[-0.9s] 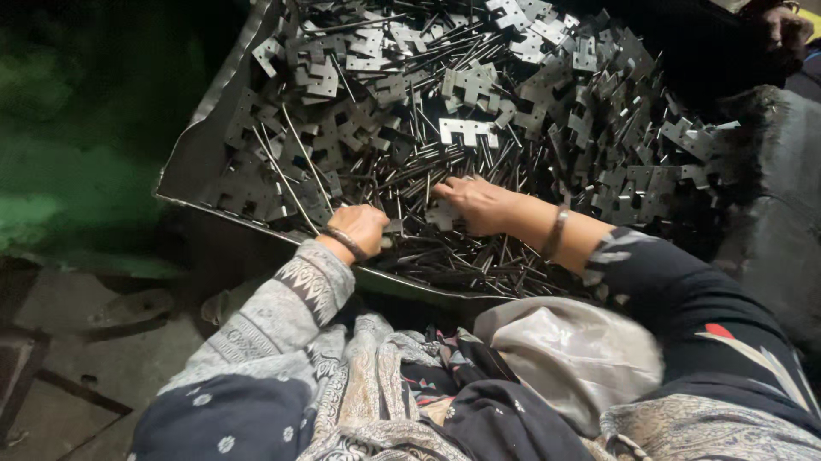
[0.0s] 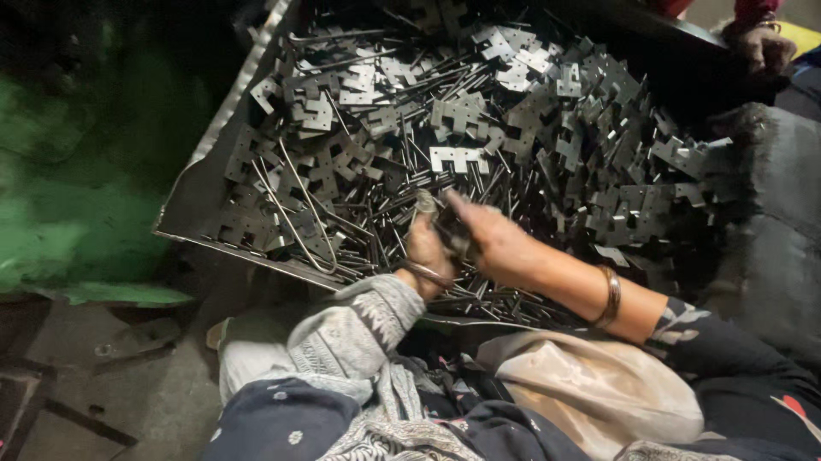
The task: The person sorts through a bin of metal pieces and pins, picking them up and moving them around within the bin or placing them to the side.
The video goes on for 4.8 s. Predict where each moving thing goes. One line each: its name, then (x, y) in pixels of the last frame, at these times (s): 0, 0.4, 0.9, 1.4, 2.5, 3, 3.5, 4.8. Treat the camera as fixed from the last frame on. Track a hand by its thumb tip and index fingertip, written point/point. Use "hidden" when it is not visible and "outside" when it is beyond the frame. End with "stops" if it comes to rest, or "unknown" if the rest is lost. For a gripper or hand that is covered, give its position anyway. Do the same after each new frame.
notched metal hinge plate: (454, 228) (733, 194) (705, 178) hidden hidden hidden hidden hidden
silver hinge plate with holes: hidden (443, 232) (443, 232) (443, 232) (357, 207) (472, 219) hidden hidden
grey notched hinge plate: hidden hidden (378, 180) (354, 182) (375, 192) hidden hidden hidden
left hand: (430, 197)/(459, 199) (388, 199)/(391, 177) (395, 203)/(386, 188) (388, 198)/(365, 186) (362, 197)/(372, 194) (474, 222)/(479, 210) (357, 186)/(342, 168) (383, 174)/(389, 167)
right hand: (463, 245)/(450, 190) (717, 223)/(724, 202) (682, 221)/(701, 202) (437, 196)/(419, 156) (528, 205)/(520, 170) (536, 224)/(528, 195) (817, 273)/outside (562, 240)/(560, 224)

